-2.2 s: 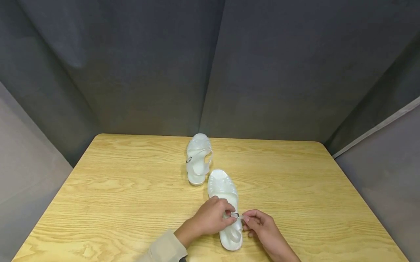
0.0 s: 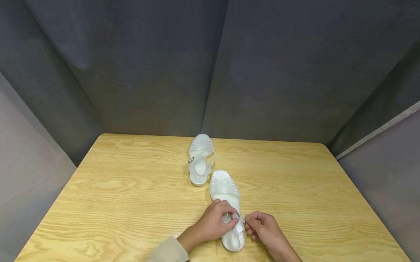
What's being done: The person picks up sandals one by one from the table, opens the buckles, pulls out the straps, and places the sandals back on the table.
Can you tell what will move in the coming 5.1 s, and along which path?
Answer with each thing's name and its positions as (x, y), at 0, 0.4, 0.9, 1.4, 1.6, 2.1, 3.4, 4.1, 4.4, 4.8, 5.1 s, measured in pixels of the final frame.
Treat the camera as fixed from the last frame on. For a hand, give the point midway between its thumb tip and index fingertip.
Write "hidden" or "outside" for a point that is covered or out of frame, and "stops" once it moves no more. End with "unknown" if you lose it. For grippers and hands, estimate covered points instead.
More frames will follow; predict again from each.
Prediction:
right hand: (249, 216) (248, 217) (247, 216) (245, 215) (246, 214) stops

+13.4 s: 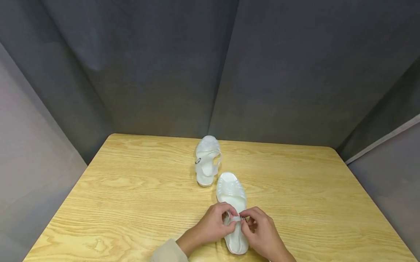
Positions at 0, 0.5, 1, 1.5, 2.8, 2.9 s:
white translucent buckle sandal: (234, 211) (234, 212) (234, 211) (235, 209) (242, 181) (242, 180)
left hand: (241, 218) (240, 203) (234, 210) (237, 212) (246, 187) (246, 184)
right hand: (247, 217) (248, 216) (248, 217) (247, 216) (256, 187) (255, 185)

